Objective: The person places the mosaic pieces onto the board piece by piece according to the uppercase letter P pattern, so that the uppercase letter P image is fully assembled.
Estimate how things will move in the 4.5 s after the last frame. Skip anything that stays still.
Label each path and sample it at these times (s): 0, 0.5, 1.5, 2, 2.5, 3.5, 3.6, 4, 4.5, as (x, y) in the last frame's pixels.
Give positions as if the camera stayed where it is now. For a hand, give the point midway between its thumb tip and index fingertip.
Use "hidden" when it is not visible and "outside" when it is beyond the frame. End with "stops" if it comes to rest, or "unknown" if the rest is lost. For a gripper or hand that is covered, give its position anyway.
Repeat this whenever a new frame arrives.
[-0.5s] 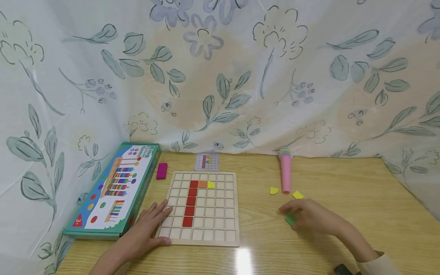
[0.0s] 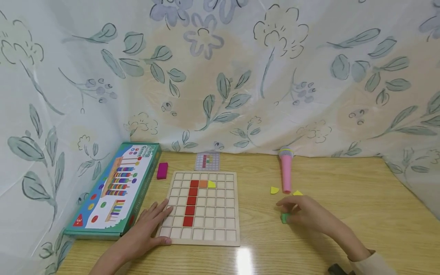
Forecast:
green square tile: (285, 218) (245, 208) (201, 202) stops
yellow quarter-circle tile: (274, 190) (274, 190) (274, 190) (274, 190) (274, 190) (272, 190) (272, 190) (261, 191) (230, 191)
right hand: (281, 214) (246, 205) (200, 198) (199, 198) (204, 194) (272, 188) (271, 189) (262, 187) (228, 190)

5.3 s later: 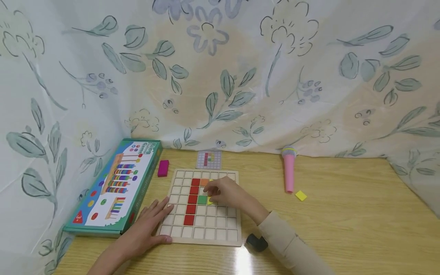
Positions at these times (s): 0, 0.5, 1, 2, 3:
yellow square tile: (301, 196) (301, 196) (301, 196) (304, 189) (236, 185)
right hand: (208, 197) (220, 189) (283, 182) (306, 185) (237, 180)

